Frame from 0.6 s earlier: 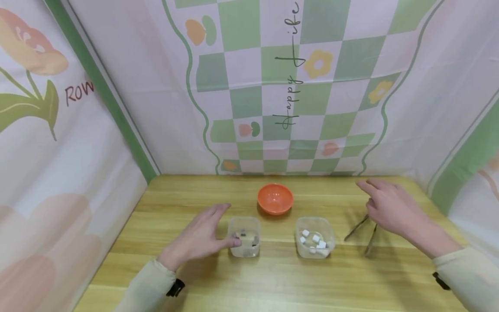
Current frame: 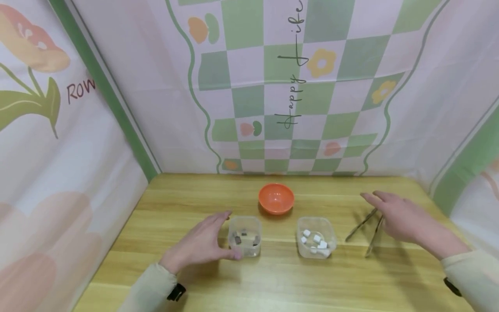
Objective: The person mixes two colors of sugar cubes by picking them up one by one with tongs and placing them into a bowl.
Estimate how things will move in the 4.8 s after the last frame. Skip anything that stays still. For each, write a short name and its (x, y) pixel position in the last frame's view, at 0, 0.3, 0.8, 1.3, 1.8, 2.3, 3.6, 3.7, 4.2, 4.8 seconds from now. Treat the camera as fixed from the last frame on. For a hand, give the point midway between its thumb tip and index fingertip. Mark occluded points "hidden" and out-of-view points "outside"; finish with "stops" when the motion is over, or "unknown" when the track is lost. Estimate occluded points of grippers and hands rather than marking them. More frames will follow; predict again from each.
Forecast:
metal tongs: (372, 224) (372, 224) (372, 224) (372, 224) (373, 226) (374, 227) (382, 228) (384, 228) (390, 230) (391, 230)
right hand: (387, 207) (389, 214) (388, 223) (385, 222) (386, 222) (382, 225) (392, 233) (393, 233) (399, 234) (401, 234)

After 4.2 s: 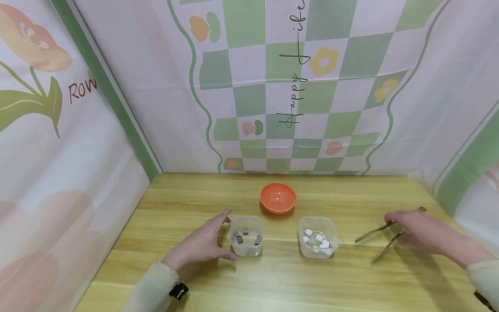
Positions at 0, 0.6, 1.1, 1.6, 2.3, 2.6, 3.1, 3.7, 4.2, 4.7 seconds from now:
metal tongs: (394, 230) (396, 230) (400, 230) (405, 229) (396, 225) (387, 224) (364, 223) (336, 219) (319, 213) (303, 215)
right hand: (402, 234) (404, 234) (409, 233) (412, 233) (405, 230) (395, 230) (377, 230) (350, 225) (334, 219) (322, 224)

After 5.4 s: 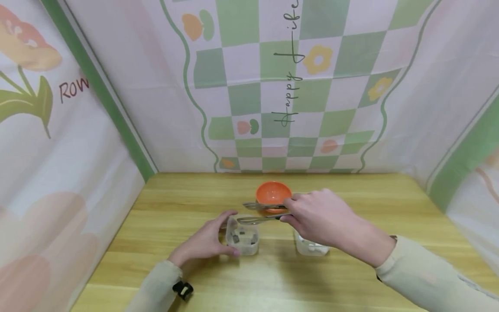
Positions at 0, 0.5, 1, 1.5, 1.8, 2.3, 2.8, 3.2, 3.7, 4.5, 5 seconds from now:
metal tongs: (280, 212) (273, 217) (265, 220) (262, 226) (261, 228) (260, 228) (259, 230) (259, 230) (259, 229) (261, 229) (264, 228)
right hand: (299, 219) (294, 222) (289, 225) (285, 231) (281, 232) (281, 233) (282, 234) (281, 235) (281, 235) (283, 234) (288, 234)

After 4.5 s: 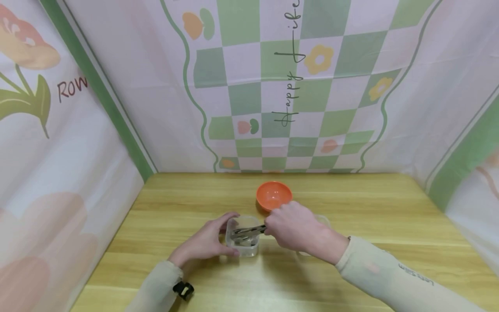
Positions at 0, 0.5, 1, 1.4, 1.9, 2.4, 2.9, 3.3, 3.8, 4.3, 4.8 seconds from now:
metal tongs: (261, 229) (265, 228) (269, 227) (270, 226) (273, 225) (278, 222) (286, 217) (294, 208) (303, 199) stops
brown sugar cube: (237, 236) (237, 234) (237, 233) (238, 232) (238, 229) (242, 224) (248, 217) (255, 207) (266, 197) (271, 192) (274, 195)
right hand: (284, 234) (289, 234) (291, 232) (293, 232) (297, 230) (301, 227) (308, 223) (315, 217) (323, 207) (323, 202) (320, 202)

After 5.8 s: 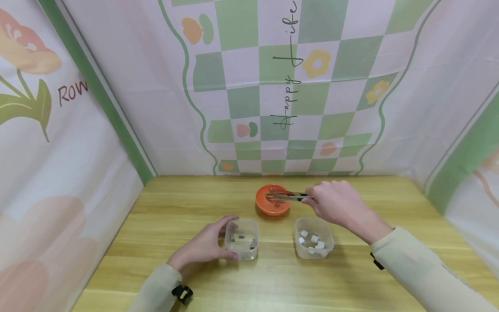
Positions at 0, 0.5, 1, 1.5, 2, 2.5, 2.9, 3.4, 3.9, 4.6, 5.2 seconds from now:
metal tongs: (301, 197) (301, 199) (298, 201) (298, 204) (292, 213) (282, 218) (274, 224) (267, 226) (263, 227) (257, 230) (255, 230)
right hand: (319, 203) (319, 205) (317, 208) (314, 211) (311, 219) (303, 224) (295, 230) (290, 233) (288, 232) (284, 231) (283, 229)

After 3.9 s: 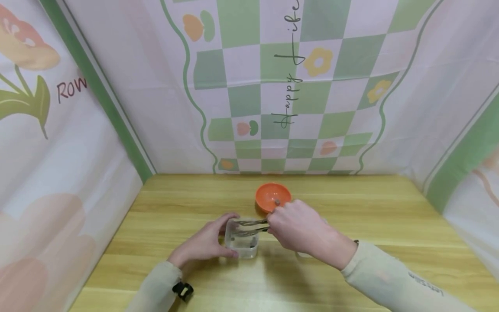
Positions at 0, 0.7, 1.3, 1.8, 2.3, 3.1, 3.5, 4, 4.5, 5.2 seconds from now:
metal tongs: (264, 226) (258, 229) (256, 229) (254, 230) (256, 231) (257, 232) (262, 230) (268, 229) (272, 226) (277, 222)
brown sugar cube: hidden hidden hidden hidden hidden (238, 236) (239, 233) (240, 231) (241, 228) (243, 222)
right hand: (288, 231) (284, 231) (284, 228) (287, 227) (288, 228) (288, 230) (291, 231) (292, 234) (295, 233) (300, 229)

